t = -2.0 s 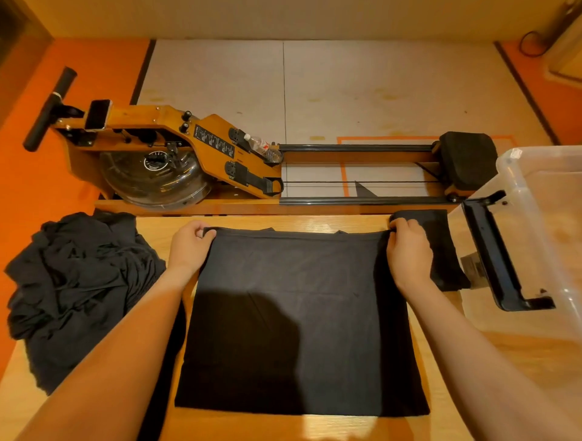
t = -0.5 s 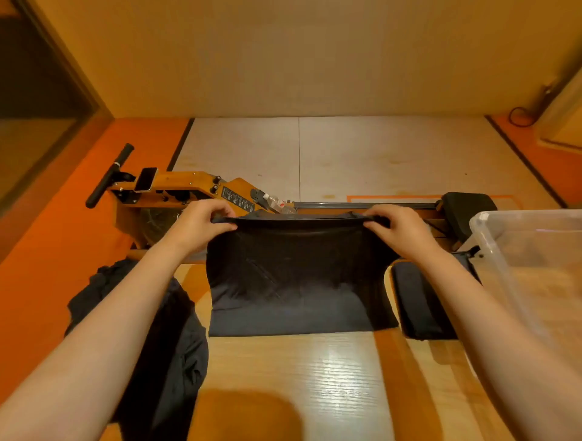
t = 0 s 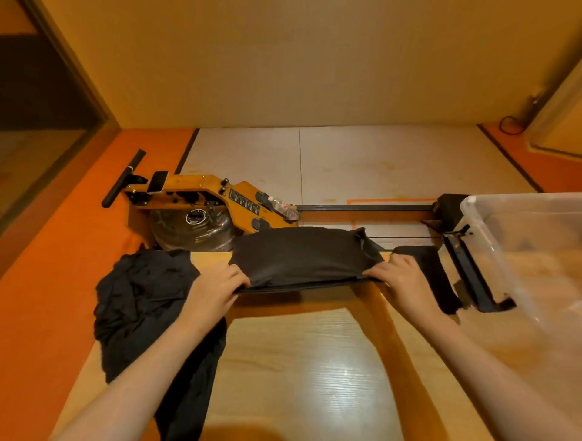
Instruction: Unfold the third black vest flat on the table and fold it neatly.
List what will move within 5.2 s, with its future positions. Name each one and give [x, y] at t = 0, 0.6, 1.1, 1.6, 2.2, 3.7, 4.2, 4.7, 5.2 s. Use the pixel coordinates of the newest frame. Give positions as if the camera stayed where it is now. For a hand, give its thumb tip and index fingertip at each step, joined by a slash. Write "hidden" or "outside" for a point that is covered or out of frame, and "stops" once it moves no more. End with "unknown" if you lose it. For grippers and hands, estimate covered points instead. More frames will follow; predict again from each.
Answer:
black vest: [305, 260] [306, 311] [312, 332] [311, 330] [315, 344] [324, 335] [321, 332] [322, 319] [321, 324]
left hand: [234, 302]/[245, 291] [241, 375]/[250, 379] [258, 375]/[255, 362] [292, 349]/[264, 332] [281, 309]/[280, 283] [295, 284]/[279, 262] [297, 329]/[279, 311] [293, 344]/[280, 320] [290, 415]/[281, 372]
right hand: [376, 287]/[364, 276] [388, 378]/[374, 358] [374, 395]/[373, 384] [330, 326]/[326, 300] [312, 354]/[327, 324] [338, 271]/[341, 252] [337, 342]/[338, 316] [348, 343]/[350, 319] [355, 406]/[360, 369]

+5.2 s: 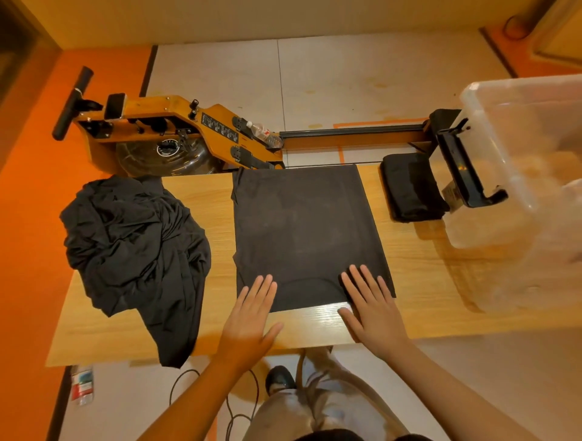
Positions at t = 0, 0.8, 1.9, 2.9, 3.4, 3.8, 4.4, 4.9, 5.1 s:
black vest: [307, 236] [305, 253] [320, 286] [298, 254] [299, 253] [301, 249] [300, 242] [299, 234] [299, 237]
left hand: [281, 317]/[270, 283] [255, 365]/[256, 312] [251, 353]/[263, 359] [234, 255]/[242, 265] [233, 272]/[236, 263] [236, 274]/[230, 275] [235, 244]/[230, 246] [230, 225]/[229, 221] [234, 226]/[231, 227]
right hand: [342, 304]/[347, 274] [368, 352]/[360, 302] [401, 338]/[393, 335] [352, 234]/[349, 228] [348, 228]/[348, 233] [352, 232]/[344, 231] [349, 209]/[349, 211] [345, 190]/[338, 189] [343, 190]/[338, 192]

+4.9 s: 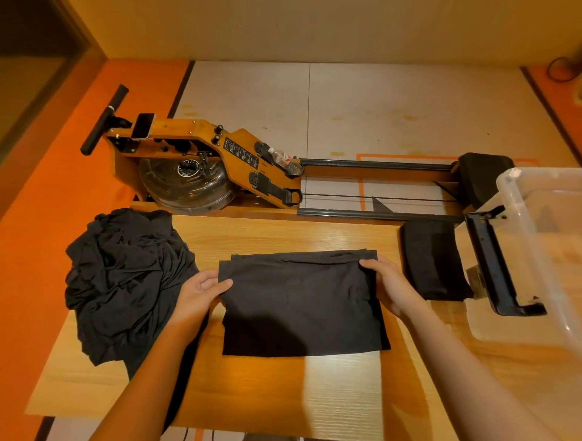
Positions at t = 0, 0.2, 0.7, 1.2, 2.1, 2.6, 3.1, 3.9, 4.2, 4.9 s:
black vest: [302, 304] [303, 303] [301, 297] [301, 296] [300, 296] [297, 298] [308, 296] [326, 291] [325, 295] [328, 351]
left hand: [231, 283]/[231, 278] [236, 281]/[233, 281] [236, 269]/[226, 260] [232, 267]/[223, 255] [235, 322]/[224, 317] [237, 307]/[220, 296] [328, 321]/[318, 307] [297, 342]/[305, 305] [316, 384]/[306, 338] outside/[298, 405]
right hand: [358, 260]/[351, 257] [356, 257]/[351, 258] [352, 254]/[345, 253] [356, 245]/[356, 236] [329, 295]/[332, 268] [350, 294]/[362, 270] [355, 339]/[356, 320] [328, 375]/[335, 334] [327, 400]/[335, 345] outside/[339, 412]

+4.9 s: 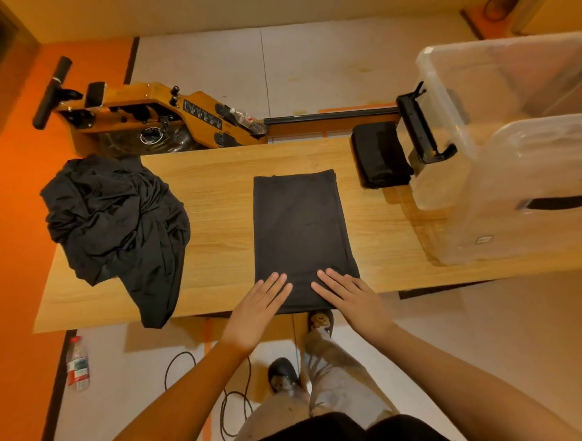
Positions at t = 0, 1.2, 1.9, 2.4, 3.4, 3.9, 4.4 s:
black vest: [301, 240] [262, 22] [284, 205] [293, 232] [292, 215] [293, 217] [281, 196]
left hand: [243, 330]/[281, 288] [196, 5]/outside [263, 262]/[272, 252] [257, 252]/[261, 257] [252, 187]/[243, 186] [299, 205]/[287, 184] [288, 210]/[285, 183]
right hand: [354, 316]/[315, 281] [319, 5]/outside [333, 251]/[320, 240] [335, 239]/[333, 243] [320, 180]/[323, 179] [317, 206]/[315, 190] [313, 236]/[317, 208]

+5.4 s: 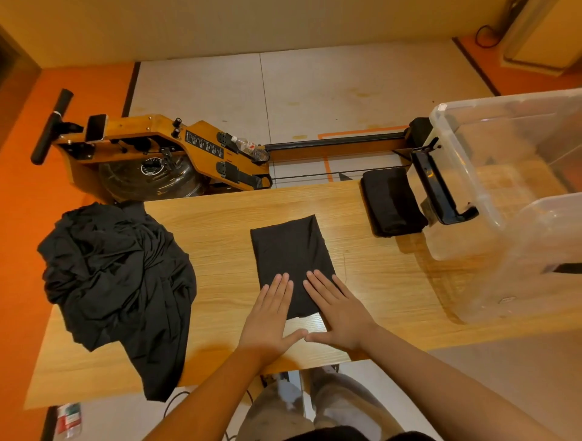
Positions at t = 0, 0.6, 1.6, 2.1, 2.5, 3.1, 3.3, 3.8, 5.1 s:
black vest: [292, 264] [296, 284] [295, 265] [294, 250] [292, 255] [293, 257] [293, 258] [293, 259] [308, 279]
left hand: [308, 326]/[287, 285] [289, 339]/[287, 333] [286, 293]/[279, 265] [260, 243]/[259, 236] [258, 251]/[250, 241] [257, 256]/[247, 243] [258, 254]/[245, 243] [289, 264]/[278, 247] [293, 266]/[292, 258]
right hand: [301, 332]/[306, 280] [325, 328]/[312, 309] [325, 253]/[320, 255] [312, 224]/[317, 228] [317, 230]/[323, 234] [318, 232]/[323, 237] [320, 233]/[326, 240] [303, 263]/[288, 247] [325, 275]/[330, 268]

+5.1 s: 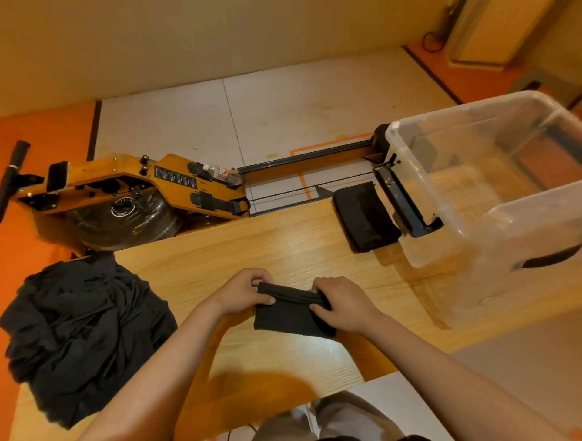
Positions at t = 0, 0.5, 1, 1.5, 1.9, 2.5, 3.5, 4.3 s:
black vest: [293, 310] [326, 287] [359, 220] [365, 217] [362, 213] stops
left hand: [276, 298]/[274, 291] [317, 247]/[318, 248] [349, 186]/[349, 178] [357, 189]/[354, 185] [357, 180]/[355, 175] [355, 182]/[353, 169] [350, 190]/[341, 167] [366, 224]/[362, 194]
right hand: [309, 303]/[314, 295] [350, 284]/[349, 287] [386, 229]/[385, 229] [388, 231]/[391, 228] [389, 234]/[395, 228] [382, 232]/[392, 229] [389, 232]/[394, 228] [379, 240]/[389, 233]

